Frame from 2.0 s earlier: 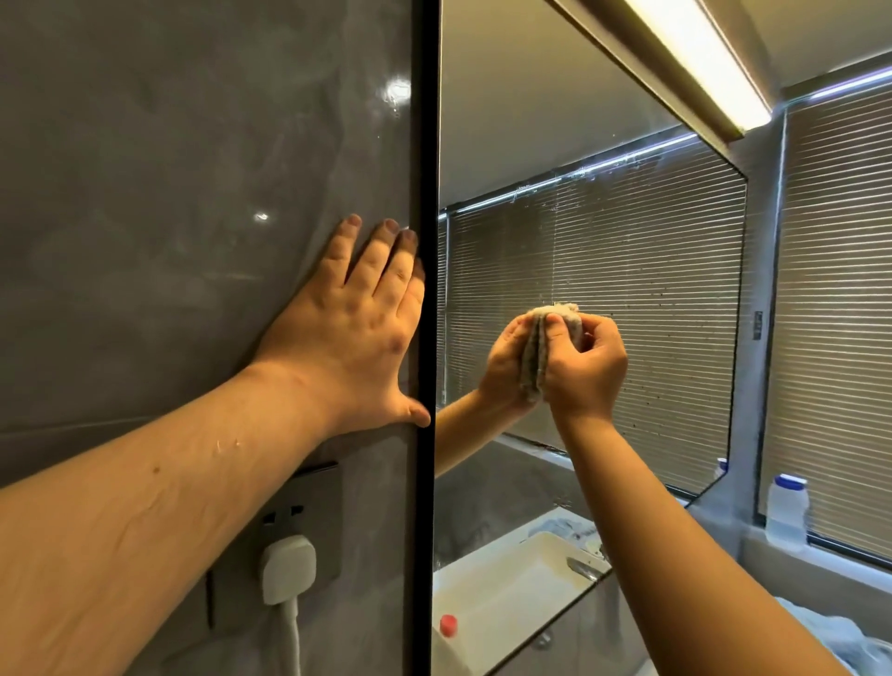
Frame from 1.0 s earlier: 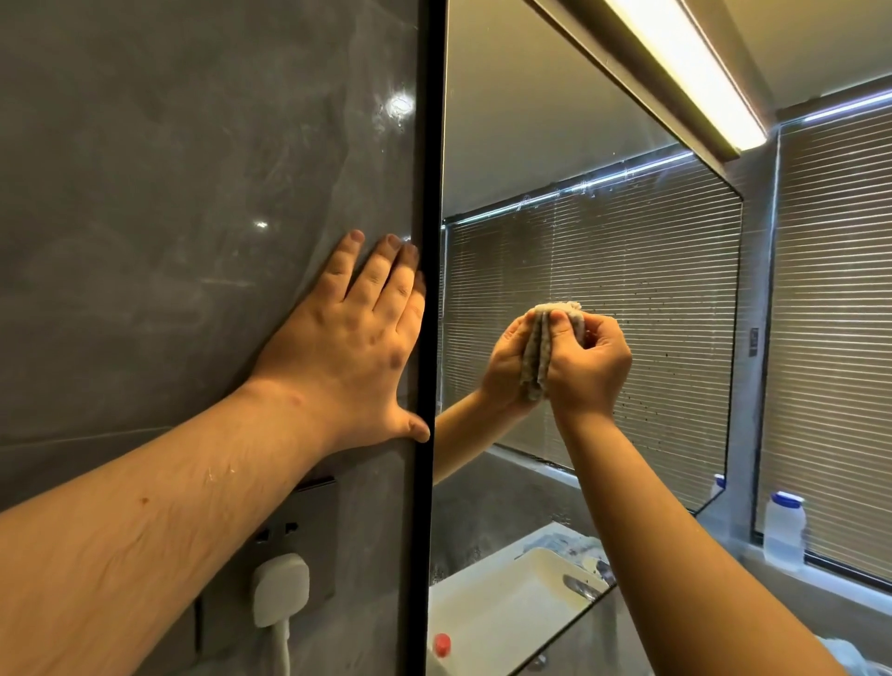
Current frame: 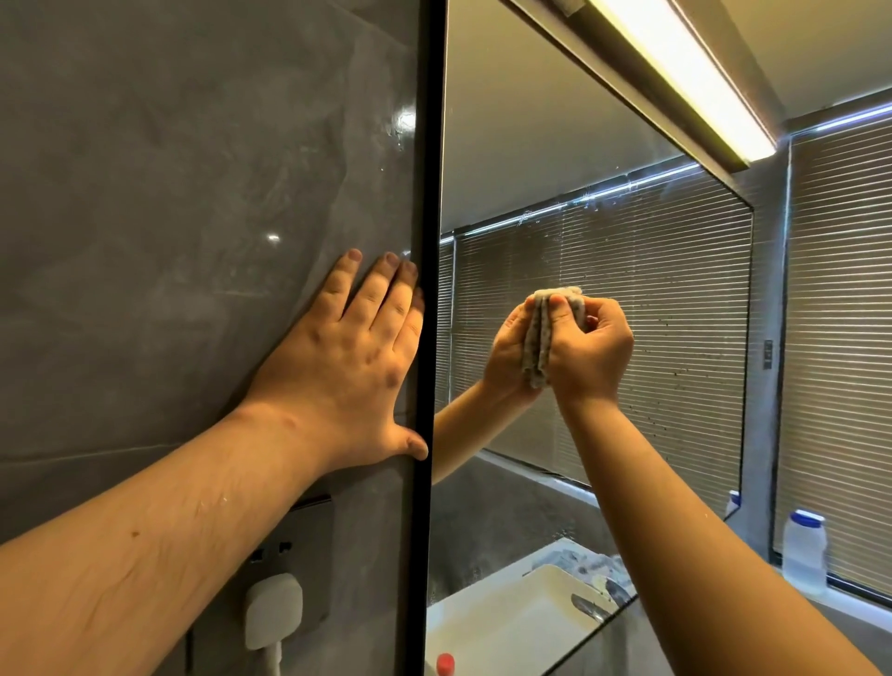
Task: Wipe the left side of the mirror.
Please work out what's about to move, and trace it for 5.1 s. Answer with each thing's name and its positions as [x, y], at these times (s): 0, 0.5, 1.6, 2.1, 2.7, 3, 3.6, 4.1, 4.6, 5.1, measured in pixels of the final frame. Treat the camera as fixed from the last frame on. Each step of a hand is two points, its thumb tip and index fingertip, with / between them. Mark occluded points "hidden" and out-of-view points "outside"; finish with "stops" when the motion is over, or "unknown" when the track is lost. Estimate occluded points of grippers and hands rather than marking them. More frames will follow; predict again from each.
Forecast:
small grey cleaning cloth: [556, 321] [512, 302] [522, 298] [556, 302] [521, 311] [523, 308] [560, 274] [530, 241] [512, 241] [547, 220]
left hand: [450, 440]/[420, 271] [452, 439]/[420, 273] [452, 438]/[419, 269] [450, 439]/[421, 272] [412, 423]/[390, 298] [453, 353]/[420, 185] [452, 351]/[418, 191] [453, 352]/[423, 190] [450, 351]/[417, 192] [446, 357]/[404, 205]
right hand: [559, 292]/[569, 311] [510, 282]/[523, 296] [524, 285]/[534, 296] [563, 282]/[568, 290] [524, 315]/[522, 305] [530, 314]/[531, 289] [565, 261]/[562, 254] [535, 226]/[533, 230] [516, 239]/[516, 229] [554, 209]/[548, 211]

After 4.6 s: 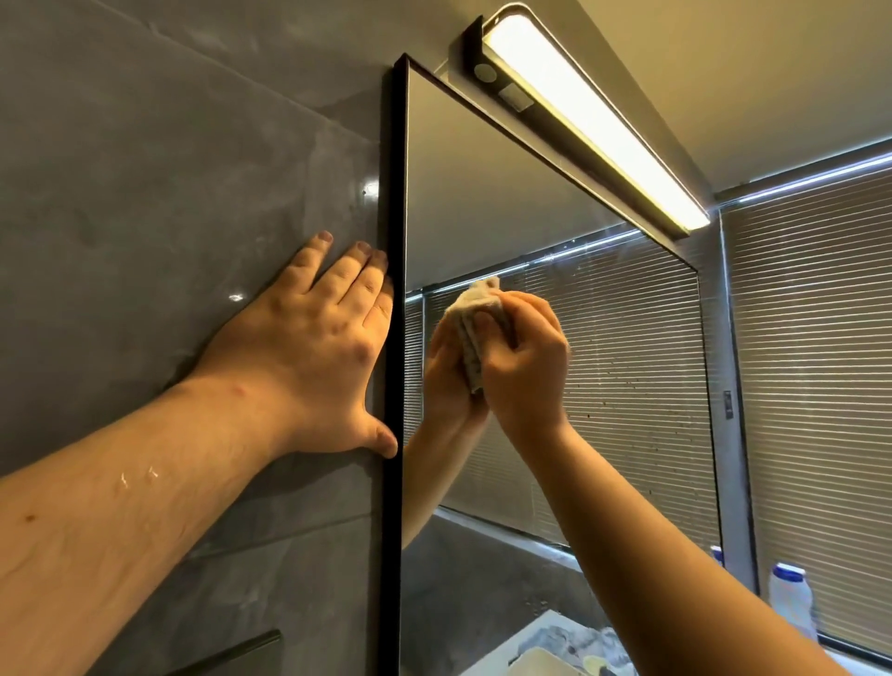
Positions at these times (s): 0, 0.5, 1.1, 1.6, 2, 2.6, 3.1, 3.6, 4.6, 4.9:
small grey cleaning cloth: [478, 318] [512, 295] [474, 272] [488, 265] [491, 246] [493, 232] [499, 225] [497, 181] [464, 209] [458, 137]
left hand: [418, 446]/[380, 275] [413, 451]/[367, 287] [413, 381]/[393, 208] [417, 379]/[393, 210] [418, 319]/[392, 158] [423, 317]/[381, 171] [419, 321]/[394, 163] [419, 321]/[394, 161] [417, 316]/[396, 156] [419, 315]/[403, 146]
right hand: [482, 316]/[482, 306] [518, 284]/[512, 286] [472, 264]/[476, 282] [496, 255]/[485, 260] [493, 233]/[485, 238] [498, 212]/[492, 218] [507, 219]/[498, 216] [505, 188]/[496, 161] [467, 211]/[466, 178] [463, 126]/[456, 99]

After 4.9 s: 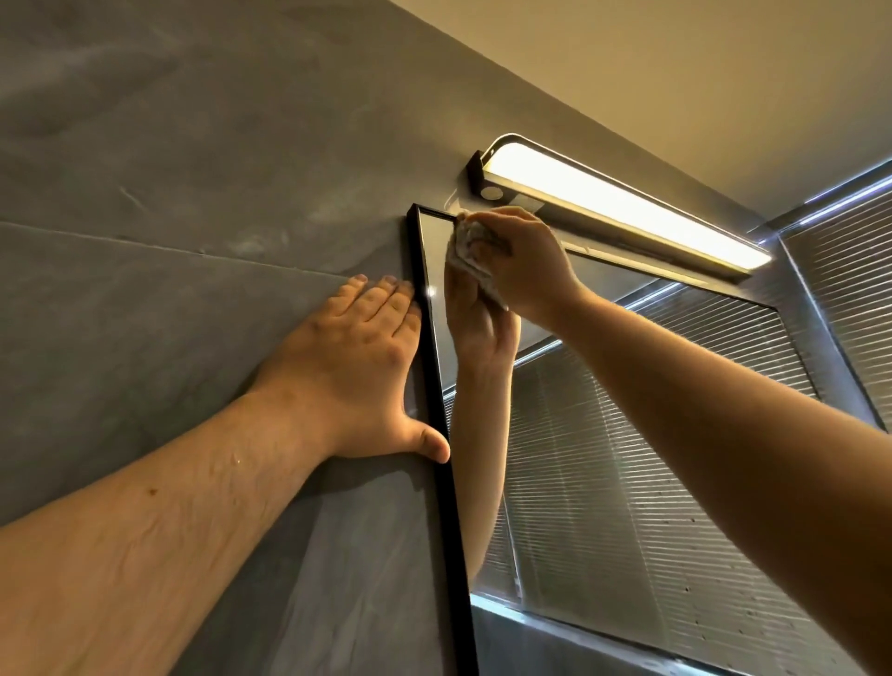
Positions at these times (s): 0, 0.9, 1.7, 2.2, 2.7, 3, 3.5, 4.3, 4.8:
small grey cleaning cloth: [477, 255] [448, 286] [545, 268] [566, 338] [574, 409] [550, 317] [539, 335] [503, 321] [523, 489]
left hand: [463, 450]/[423, 283] [462, 449]/[426, 284] [463, 456]/[419, 296] [466, 453]/[420, 295] [465, 453]/[419, 297] [464, 452]/[419, 296] [465, 455]/[417, 297] [461, 455]/[415, 299] [461, 458]/[402, 316]
right hand: [478, 246]/[469, 225] [450, 287]/[440, 260] [551, 259]/[529, 271] [570, 345]/[556, 316] [578, 412]/[565, 376] [560, 322]/[546, 296] [540, 340]/[533, 312] [506, 322]/[501, 294] [536, 486]/[520, 457]

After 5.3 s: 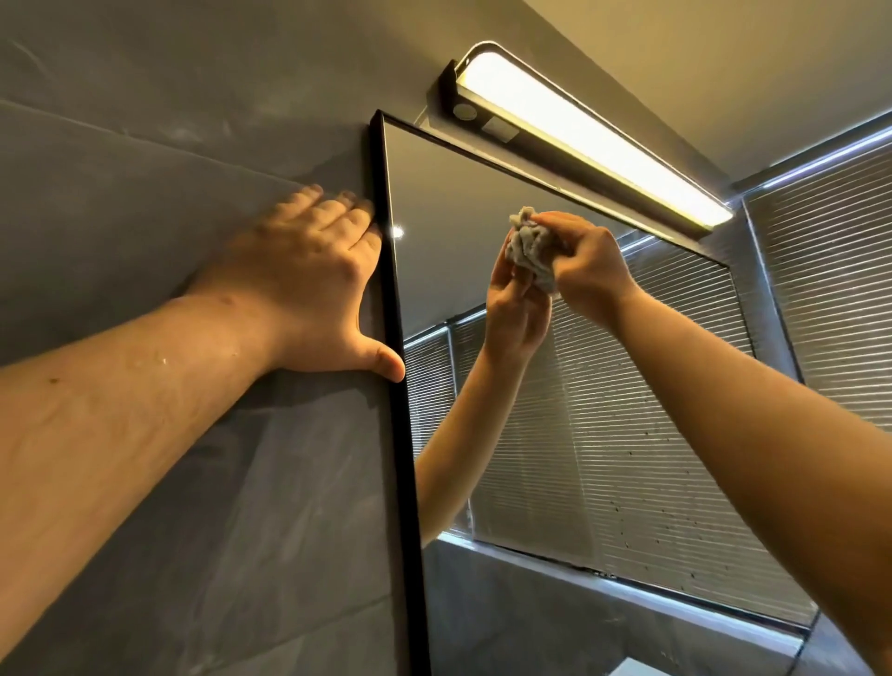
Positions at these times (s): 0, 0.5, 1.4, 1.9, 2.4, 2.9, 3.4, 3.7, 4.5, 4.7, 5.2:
small grey cleaning cloth: [534, 250] [553, 318] [552, 338] [562, 390] [567, 416] [575, 465] [580, 490] [592, 527] [618, 630] [627, 667] outside
left hand: [416, 375]/[366, 227] [420, 373]/[365, 234] [412, 464]/[383, 292] [421, 465]/[493, 381] [425, 529]/[378, 337] [431, 512]/[386, 350] outside/[392, 480] outside/[389, 481] outside/[387, 490] outside/[387, 489] outside/[382, 494]
right hand: [550, 257]/[524, 225] [573, 335]/[548, 289] [572, 351]/[539, 317] [572, 415]/[555, 361] [573, 440]/[562, 387] [577, 492]/[570, 438] [588, 521]/[571, 465] [609, 562]/[582, 503] [633, 666]/[614, 603] outside/[624, 647] outside

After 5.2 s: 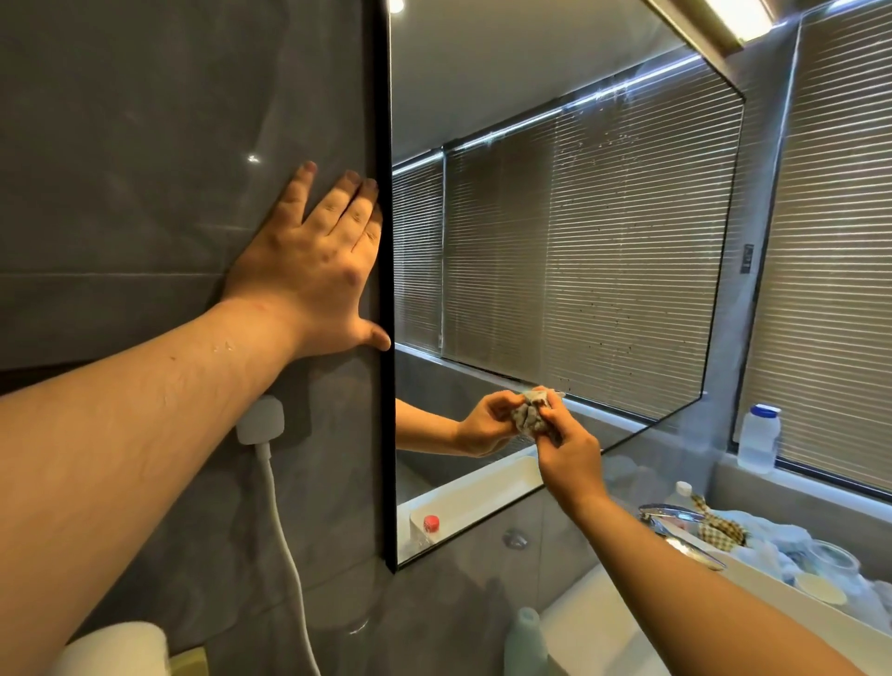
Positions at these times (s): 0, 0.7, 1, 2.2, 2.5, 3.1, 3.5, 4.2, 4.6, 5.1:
small grey cleaning cloth: [534, 414] [538, 472] [538, 480] [488, 469] [487, 462] [487, 442] [517, 411] [472, 390] [475, 376] [449, 429]
right hand: [541, 437]/[542, 400] [540, 491]/[543, 458] [547, 460]/[552, 456] [486, 473]/[495, 474] [484, 461]/[495, 457] [482, 440]/[493, 427] [514, 397]/[520, 393] [479, 400]/[479, 400] [480, 376]/[487, 372] [453, 436]/[454, 430]

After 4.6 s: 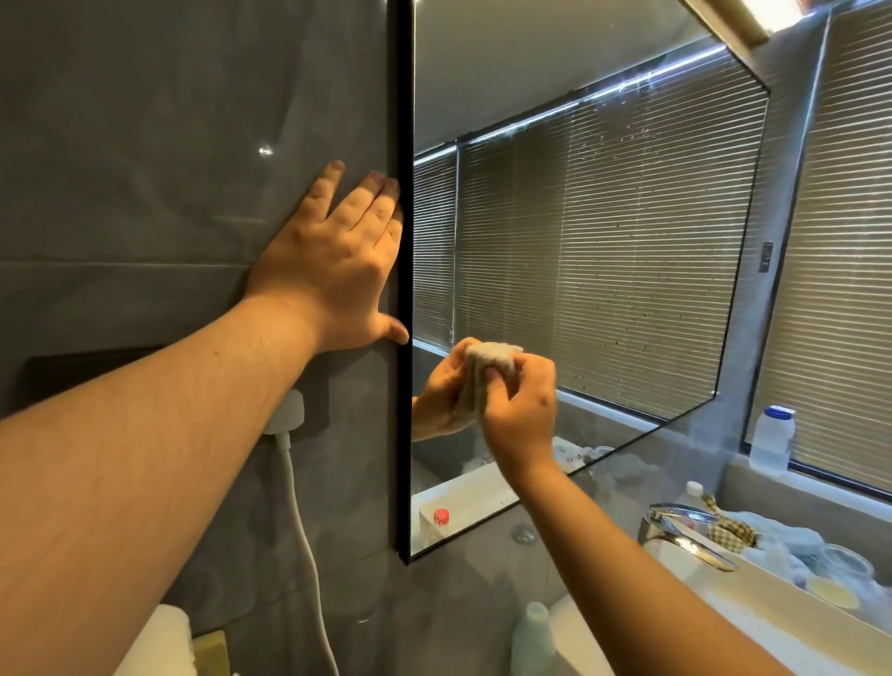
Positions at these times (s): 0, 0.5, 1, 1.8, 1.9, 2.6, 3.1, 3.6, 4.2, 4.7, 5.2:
small grey cleaning cloth: [491, 372] [463, 424] [447, 480] [479, 486] [464, 485] [512, 472] [408, 541] [520, 489] [519, 485] [434, 477] [511, 426]
left hand: [407, 331]/[383, 205] [413, 331]/[390, 203] [393, 436]/[389, 332] [373, 438]/[383, 336] [377, 438]/[385, 335] [385, 433]/[389, 332] [384, 435]/[388, 334] [384, 434]/[390, 334] [395, 426]/[395, 329] [394, 417]/[392, 337] [404, 423]/[390, 332]
right hand: [495, 372]/[502, 368] [467, 431]/[469, 425] [449, 492]/[448, 482] [479, 494]/[479, 489] [467, 491]/[465, 489] [511, 460]/[514, 462] [399, 545]/[409, 541] [523, 481]/[523, 483] [518, 476]/[520, 476] [426, 483]/[426, 476] [511, 421]/[515, 417]

